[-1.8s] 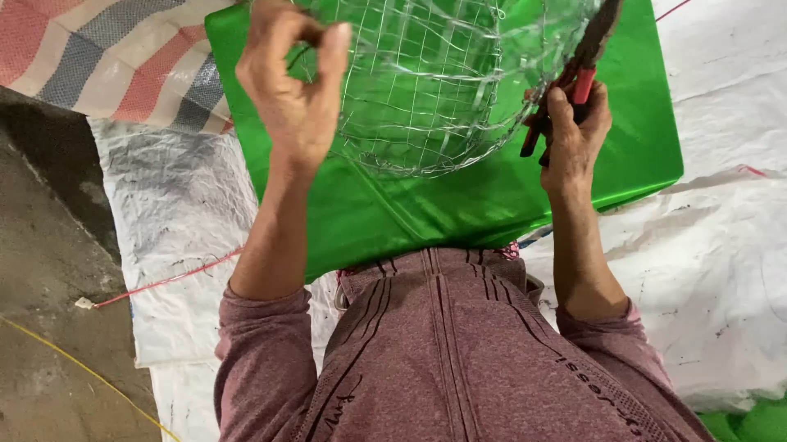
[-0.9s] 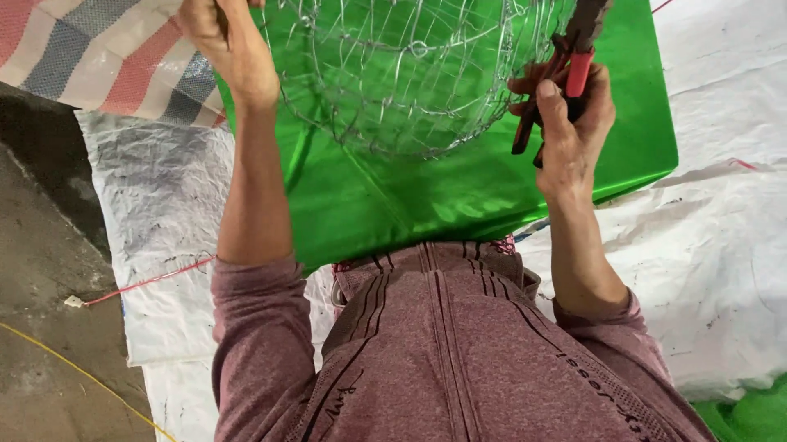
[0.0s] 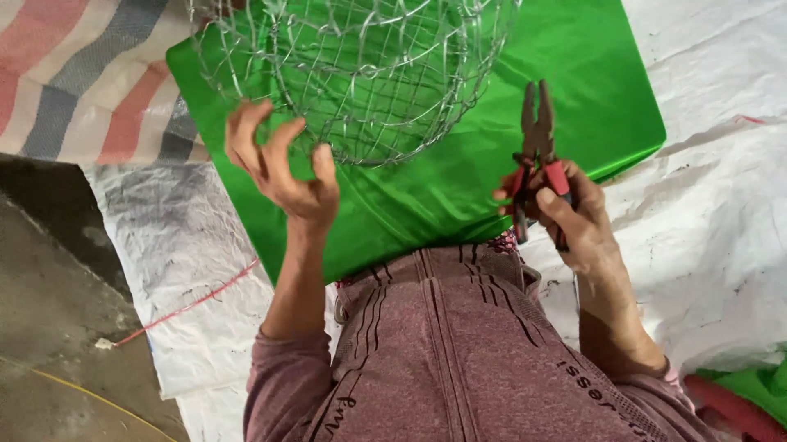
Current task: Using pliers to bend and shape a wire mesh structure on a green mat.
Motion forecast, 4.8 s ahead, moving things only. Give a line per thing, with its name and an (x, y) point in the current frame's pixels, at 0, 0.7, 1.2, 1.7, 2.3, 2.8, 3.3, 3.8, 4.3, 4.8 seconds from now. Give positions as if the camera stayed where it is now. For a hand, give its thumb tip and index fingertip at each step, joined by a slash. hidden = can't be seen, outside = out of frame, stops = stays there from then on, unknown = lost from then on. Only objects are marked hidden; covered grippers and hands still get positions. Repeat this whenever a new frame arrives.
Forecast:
red and black pliers: (539, 162) (493, 190) (480, 183) (473, 182) (477, 182) (497, 179) (479, 189) (479, 189) (478, 196) (494, 176)
left hand: (325, 145)/(304, 121) (386, 171)/(370, 150) (366, 166)/(349, 144) (347, 155)/(340, 141) (352, 141)/(378, 151) (350, 140)/(375, 149) (351, 135)/(377, 142) (355, 135)/(380, 147) (354, 140)/(378, 153) (343, 156)/(361, 149)
right hand: (549, 188)/(541, 179) (522, 201)/(497, 203) (510, 192)/(489, 197) (489, 197)/(467, 189) (481, 193)/(470, 193) (515, 189)/(500, 199) (499, 197)/(481, 208) (486, 196)/(478, 203) (487, 207)/(480, 213) (507, 186)/(494, 194)

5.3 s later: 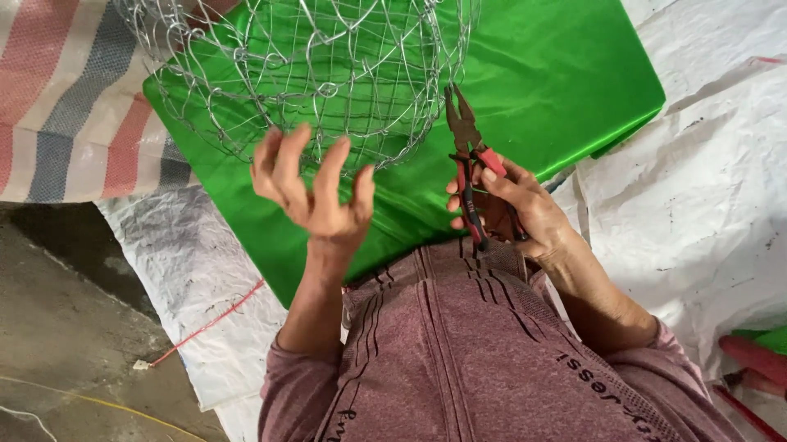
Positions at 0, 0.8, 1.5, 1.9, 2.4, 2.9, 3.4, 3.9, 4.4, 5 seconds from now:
wire mesh basket: (307, 68) (310, 63) (306, 65) (307, 67) (304, 68) (301, 73) (293, 70) (289, 78) (290, 83) (301, 78)
red and black pliers: (471, 152) (467, 160) (468, 164) (469, 163) (476, 160) (478, 157) (495, 158) (465, 149) (472, 164) (452, 172)
left hand: (375, 166)/(346, 142) (397, 137)/(370, 119) (402, 145)/(371, 141) (400, 142)/(369, 142) (399, 135)/(367, 142) (400, 136)/(368, 145) (373, 168)/(344, 146) (399, 145)/(393, 127) (404, 134)/(395, 114) (420, 114)/(409, 100)
right hand: (484, 166)/(473, 170) (476, 173)/(461, 172) (477, 175)/(467, 179) (486, 171)/(475, 187) (479, 178)/(469, 174) (476, 181)/(472, 178) (512, 178)/(499, 175) (483, 166)/(467, 165) (491, 176)/(468, 176) (466, 189)/(443, 185)

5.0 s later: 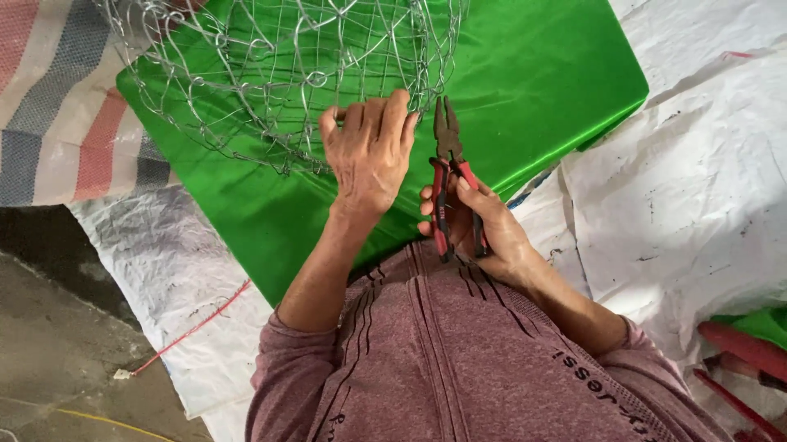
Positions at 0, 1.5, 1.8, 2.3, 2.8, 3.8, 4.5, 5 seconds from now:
wire mesh basket: (293, 66) (293, 55) (269, 54) (269, 54) (260, 39) (249, 30) (246, 33) (245, 37)
red and black pliers: (449, 163) (454, 150) (504, 128) (489, 84) (463, 65) (465, 52) stops
left hand: (416, 104)/(404, 90) (407, 104)/(424, 86) (395, 129)/(407, 106) outside (305, 2)/outside (279, 16)/outside (276, 11)/outside (279, 9)/outside
right hand: (463, 180)/(440, 176) (460, 170)/(450, 165) (502, 146)/(502, 132) (493, 113)/(482, 78) (476, 85)/(451, 70) (490, 67)/(461, 58) (470, 69)/(454, 64) (480, 66)/(454, 59)

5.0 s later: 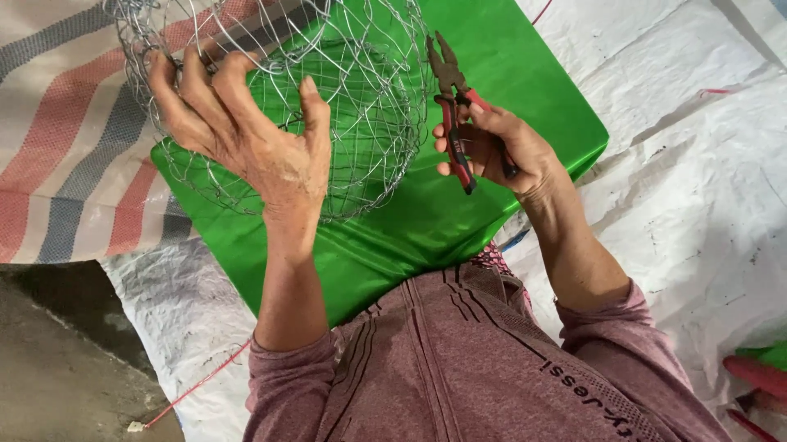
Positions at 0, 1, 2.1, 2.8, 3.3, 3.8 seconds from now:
right hand: (472, 109)/(449, 105) (473, 105)/(433, 116) (447, 116)/(436, 123) (456, 115)/(437, 122) (462, 119)/(441, 123) (458, 128)/(428, 130)

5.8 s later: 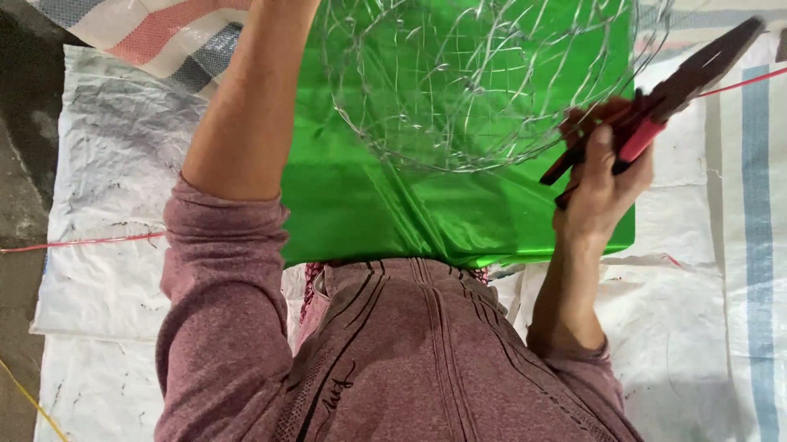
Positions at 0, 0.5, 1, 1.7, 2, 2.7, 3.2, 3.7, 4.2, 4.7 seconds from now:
wire mesh basket: (486, 61) (479, 77) (473, 88) (473, 88) (473, 88) (473, 88) (464, 84) stops
red and black pliers: (649, 110) (571, 160) (613, 199) (546, 222) (547, 203) (528, 179) (526, 171) stops
right hand: (599, 126)/(618, 99) (542, 171)/(554, 149) (588, 217)/(609, 192) (541, 253)/(556, 239) (543, 238)/(553, 222) (534, 203)/(542, 193) (533, 179)/(547, 149) (532, 179)/(533, 146) (540, 172)/(537, 149) (535, 172)/(543, 158)

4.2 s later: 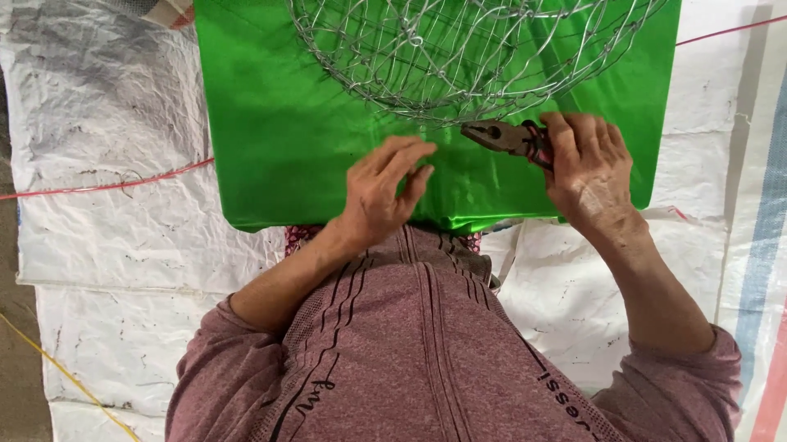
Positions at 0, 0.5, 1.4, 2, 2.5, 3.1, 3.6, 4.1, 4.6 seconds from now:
red and black pliers: (529, 142) (528, 139) (532, 139) (528, 138) (502, 210) (490, 205) (480, 202) (475, 202) (473, 203)
left hand: (429, 162)/(436, 147) (525, 153)/(534, 140) (427, 141)/(419, 116) (434, 102)/(433, 94) (438, 117)/(439, 97) (447, 132)/(445, 95) (446, 130)/(443, 97) (443, 129)/(442, 98) (442, 125)/(438, 104)
right hand: (545, 138)/(546, 112) (540, 139)/(551, 124) (543, 146)/(562, 129) (538, 150)/(550, 113) (503, 241)/(480, 227) (488, 234)/(485, 218) (484, 230)/(467, 209) (485, 223)/(458, 211) (480, 223)/(455, 215)

